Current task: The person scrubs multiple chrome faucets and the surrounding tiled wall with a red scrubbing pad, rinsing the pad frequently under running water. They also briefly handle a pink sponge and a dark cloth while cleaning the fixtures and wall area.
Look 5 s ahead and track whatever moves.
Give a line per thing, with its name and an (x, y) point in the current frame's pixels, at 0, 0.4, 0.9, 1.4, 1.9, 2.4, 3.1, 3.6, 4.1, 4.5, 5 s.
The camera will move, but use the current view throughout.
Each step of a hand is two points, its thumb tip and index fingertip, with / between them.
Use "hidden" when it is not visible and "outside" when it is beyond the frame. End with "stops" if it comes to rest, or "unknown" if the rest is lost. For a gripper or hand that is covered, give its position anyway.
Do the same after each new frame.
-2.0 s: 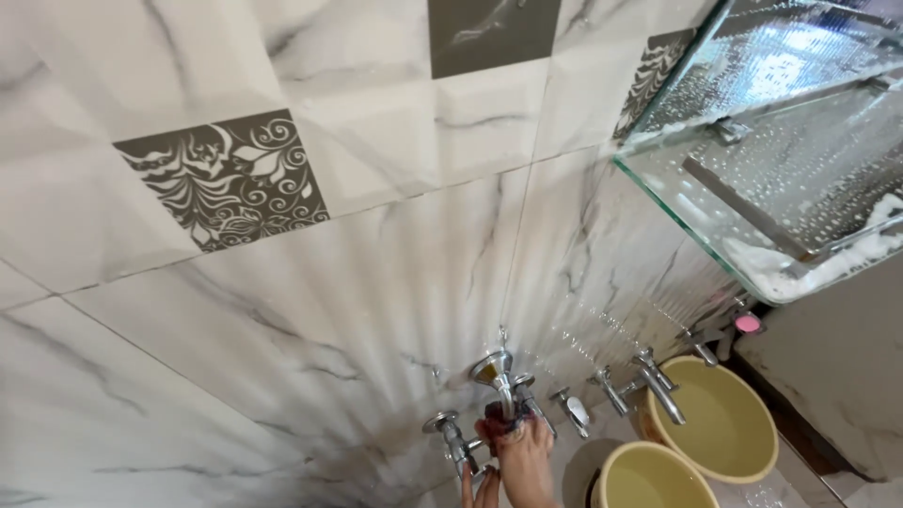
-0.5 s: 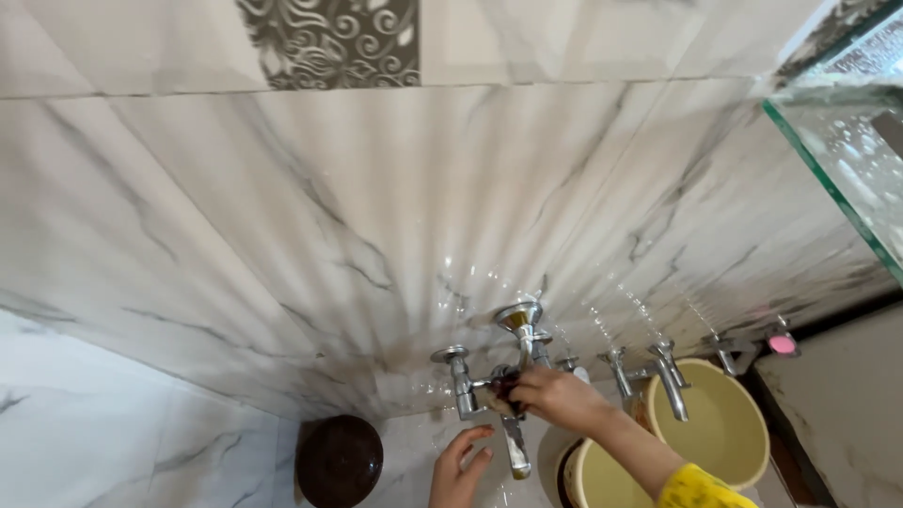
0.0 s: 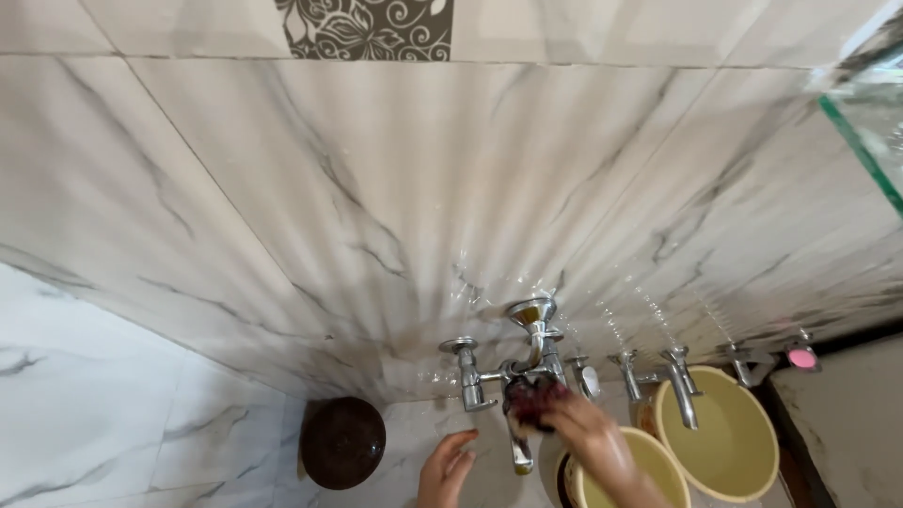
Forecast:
dark red scrubbing cloth: (531, 404) (523, 385) (512, 398) (548, 350) (549, 391) (596, 446) (598, 496) (577, 499) (593, 474) (584, 465) (593, 468)
left hand: (472, 450)/(477, 432) (473, 500)/(473, 479) outside/(494, 495) (522, 423)/(497, 406) (519, 420)/(494, 401) (537, 475)/(538, 463) (583, 487)/(590, 503) (569, 503)/(543, 481) (612, 490)/(591, 461) (603, 481)/(569, 441) (610, 476)/(581, 447)
right hand: (565, 417)/(543, 417) (531, 393)/(539, 379) (524, 392)/(517, 404) (552, 366)/(548, 364) (547, 338)/(541, 353) (623, 432)/(588, 426) (612, 463)/(621, 477) (585, 468)/(582, 476) (623, 475)/(598, 451) (598, 460)/(582, 448) (608, 450)/(595, 425)

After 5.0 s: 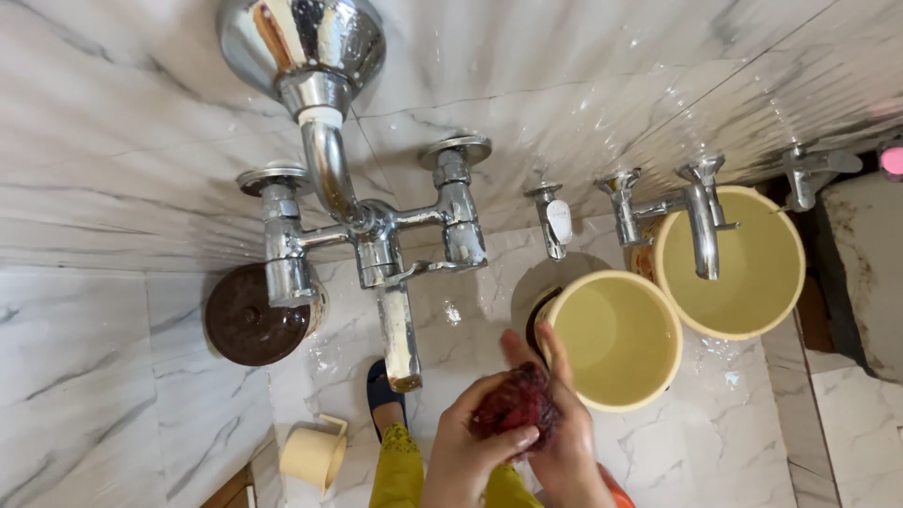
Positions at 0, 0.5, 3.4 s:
dark red scrubbing cloth: (516, 406) (542, 212) (301, 212)
left hand: (533, 430)/(508, 369) (458, 399)/(445, 387) (312, 391)/(321, 376)
right hand: (545, 381)/(539, 337) (533, 243)/(558, 208) (324, 222)/(354, 208)

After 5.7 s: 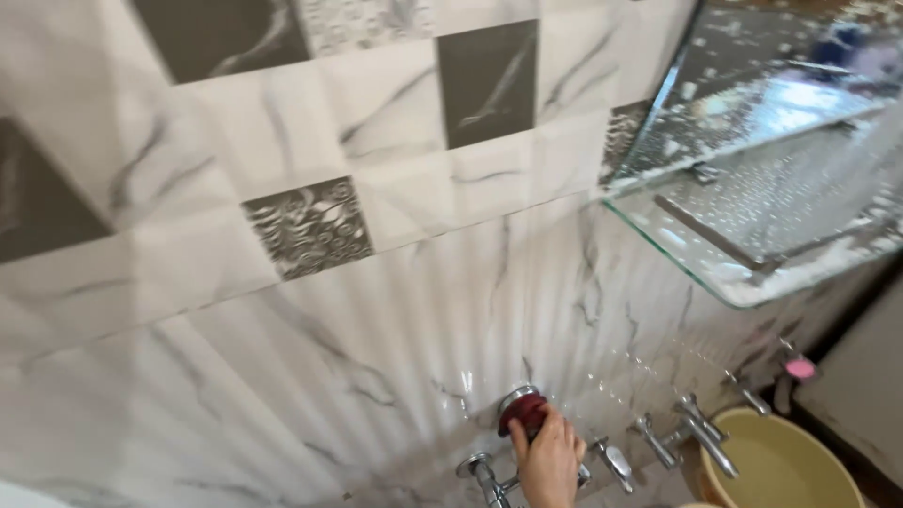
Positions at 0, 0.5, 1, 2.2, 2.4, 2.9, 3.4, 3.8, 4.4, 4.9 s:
dark red scrubbing cloth: (523, 415) (516, 434) (494, 484) (542, 500) outside outside outside (493, 506) outside outside
right hand: (513, 425)/(544, 410) (524, 452)/(522, 424) (502, 478)/(496, 490) outside outside outside outside (501, 468)/(492, 504) outside outside

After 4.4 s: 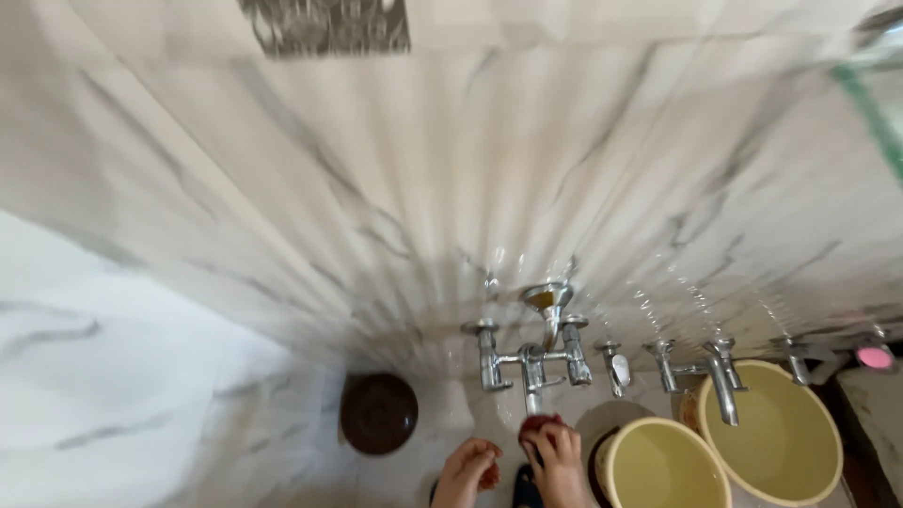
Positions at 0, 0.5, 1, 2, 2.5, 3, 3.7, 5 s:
dark red scrubbing cloth: (539, 429) (493, 399) (487, 399) (556, 354) (594, 389) outside outside (594, 348)
left hand: (490, 449)/(499, 456) (432, 450)/(440, 452) (457, 460)/(463, 474) (496, 434)/(509, 440) (533, 451)/(542, 459) outside outside (600, 482)/(608, 486)
right hand: (525, 445)/(526, 435) (487, 425)/(494, 423) (498, 421)/(483, 417) (562, 328)/(550, 345) (604, 372)/(588, 380) outside outside (592, 365)/(585, 359)

